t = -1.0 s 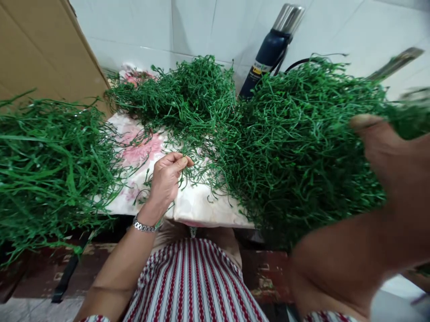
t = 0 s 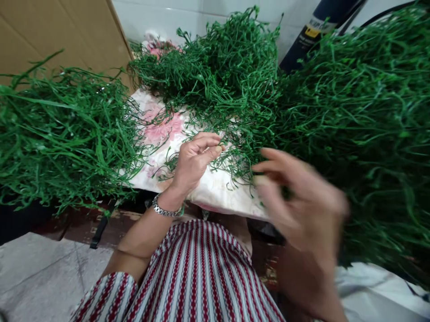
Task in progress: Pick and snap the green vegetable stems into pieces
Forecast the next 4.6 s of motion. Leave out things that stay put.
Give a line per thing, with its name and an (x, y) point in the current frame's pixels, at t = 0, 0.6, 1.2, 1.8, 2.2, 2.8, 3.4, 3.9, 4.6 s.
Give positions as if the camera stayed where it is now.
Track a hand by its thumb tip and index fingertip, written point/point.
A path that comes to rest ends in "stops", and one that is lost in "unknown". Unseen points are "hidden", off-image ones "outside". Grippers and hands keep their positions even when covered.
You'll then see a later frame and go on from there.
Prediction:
long branching green vegetable stem: (214, 157) (201, 183) (201, 182) (197, 176) (198, 181) (194, 176) (191, 175) (203, 181) (199, 180)
left hand: (223, 148)/(224, 149) (190, 175)/(204, 174) (194, 179)/(198, 179) (206, 187)/(200, 186) (204, 192)/(199, 190) (202, 185)/(198, 183) (202, 184)/(201, 181) (202, 189)/(203, 193) (204, 186)/(196, 187)
right hand: (234, 180)/(231, 162) (217, 174)/(215, 175) (210, 178)/(206, 177) (203, 184)/(204, 179) (205, 190)/(200, 183) (206, 188)/(203, 179) (208, 182)/(207, 185) (204, 191)/(208, 195) (203, 188)/(199, 184)

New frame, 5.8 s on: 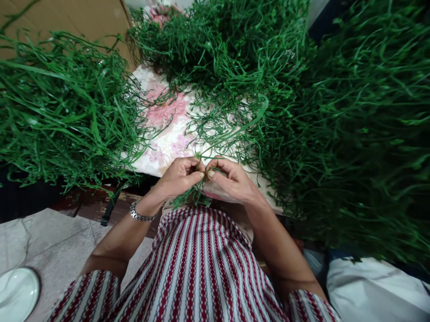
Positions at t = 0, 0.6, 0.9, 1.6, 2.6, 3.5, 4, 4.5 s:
long branching green vegetable stem: (201, 163) (201, 160) (202, 159) (212, 168) (212, 184) (196, 156) (198, 161) (198, 160)
left hand: (204, 175)/(203, 176) (203, 175)/(203, 174) (203, 174)/(204, 172) (204, 176)/(200, 182) (201, 184)/(200, 192) (212, 162)/(212, 161) (205, 164)/(205, 164) (209, 169)/(203, 168)
right hand: (207, 172)/(208, 174) (209, 174)/(210, 176) (212, 178)/(207, 176) (210, 181)/(202, 163) (210, 187)/(210, 191) (202, 171)/(205, 173) (206, 174)/(206, 178) (202, 175)/(210, 179)

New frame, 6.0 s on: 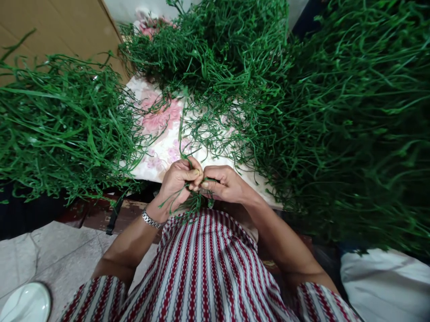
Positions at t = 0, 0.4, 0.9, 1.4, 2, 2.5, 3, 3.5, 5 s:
long branching green vegetable stem: (187, 162) (189, 166) (192, 166) (179, 156) (187, 156) (200, 166) (198, 164) (182, 162) (181, 151)
handful of snapped green pieces: (210, 181) (210, 187) (210, 185) (222, 178) (209, 177) (216, 173) (213, 175) (207, 176) (202, 180)
left hand: (205, 170)/(198, 174) (204, 177)/(198, 181) (207, 175)/(199, 180) (196, 160)/(189, 163) (206, 156)/(204, 158) (199, 168)/(198, 171) (204, 170)/(199, 171) (195, 166)/(192, 170) (191, 156)/(189, 163)
right hand: (201, 184)/(197, 188) (202, 192)/(196, 196) (201, 188)/(199, 194) (215, 179)/(210, 184) (199, 179)/(201, 179) (204, 175)/(207, 175) (201, 177)/(205, 175) (198, 176)/(200, 182) (191, 182)/(195, 182)

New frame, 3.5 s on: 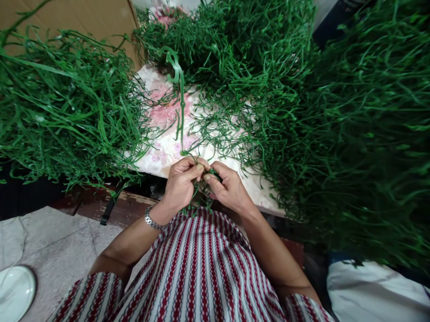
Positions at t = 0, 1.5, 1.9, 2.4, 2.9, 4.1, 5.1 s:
long branching green vegetable stem: (191, 158) (192, 148) (210, 172) (205, 172) (211, 174) (209, 174) (206, 164)
handful of snapped green pieces: (215, 175) (210, 179) (221, 177) (219, 179) (220, 184) (215, 185) (218, 177)
left hand: (206, 164)/(202, 168) (204, 153)/(200, 161) (211, 174)/(207, 173) (206, 173)/(201, 176) (205, 178)/(203, 181) (204, 179)/(202, 184) (209, 165)/(203, 172)
right hand: (206, 175)/(207, 180) (199, 180)/(201, 181) (208, 179)/(214, 185) (208, 180)/(205, 179) (213, 186)/(212, 187) (216, 186)/(213, 188) (206, 173)/(212, 184)

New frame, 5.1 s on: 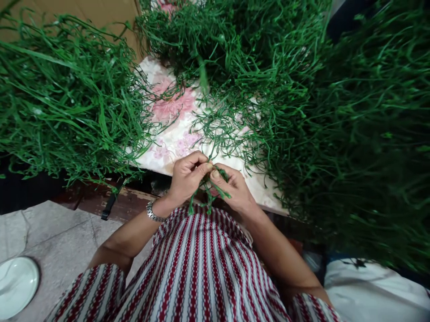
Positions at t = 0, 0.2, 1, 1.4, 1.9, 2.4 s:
long branching green vegetable stem: (210, 162) (217, 164) (204, 162) (201, 151) (207, 148) (205, 141)
left hand: (213, 164)/(207, 170) (216, 167)/(213, 174) (211, 163)/(204, 169) (210, 154)/(200, 160) (216, 151)/(208, 159) (210, 148)/(202, 154)
right hand: (211, 171)/(216, 183) (209, 180)/(213, 182) (208, 186)/(213, 190) (210, 178)/(209, 183) (208, 173)/(213, 178) (213, 185)/(216, 191)

